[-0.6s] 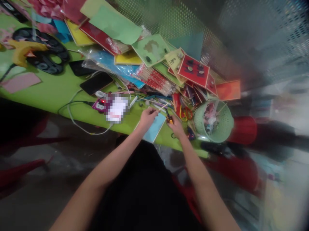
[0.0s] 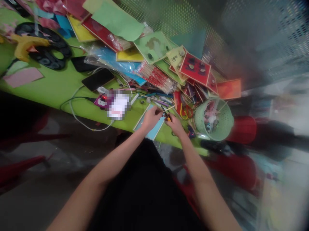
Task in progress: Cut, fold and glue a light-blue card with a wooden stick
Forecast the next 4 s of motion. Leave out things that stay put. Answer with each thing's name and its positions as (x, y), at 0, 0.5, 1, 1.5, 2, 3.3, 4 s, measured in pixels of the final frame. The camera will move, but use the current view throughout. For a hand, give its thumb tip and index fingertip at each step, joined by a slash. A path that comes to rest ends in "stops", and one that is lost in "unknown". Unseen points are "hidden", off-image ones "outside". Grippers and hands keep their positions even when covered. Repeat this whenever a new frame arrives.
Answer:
thin wooden stick: (160, 112) (160, 113) (158, 115) (154, 113) (159, 108) (156, 109) (171, 114)
yellow and black cutting pliers: (168, 117) (167, 117) (168, 116) (182, 105) (183, 108) stops
left hand: (162, 113)/(162, 113) (162, 114)/(161, 115) (161, 114)/(160, 117) (153, 114)/(156, 113) (151, 115)/(157, 110) (148, 112)/(152, 106) (150, 112)/(152, 107)
right hand: (165, 121)/(164, 118) (166, 122)/(164, 119) (167, 121)/(166, 121) (179, 107)/(185, 103) (166, 112)/(163, 110) (163, 112)/(160, 113) (173, 115)/(170, 115)

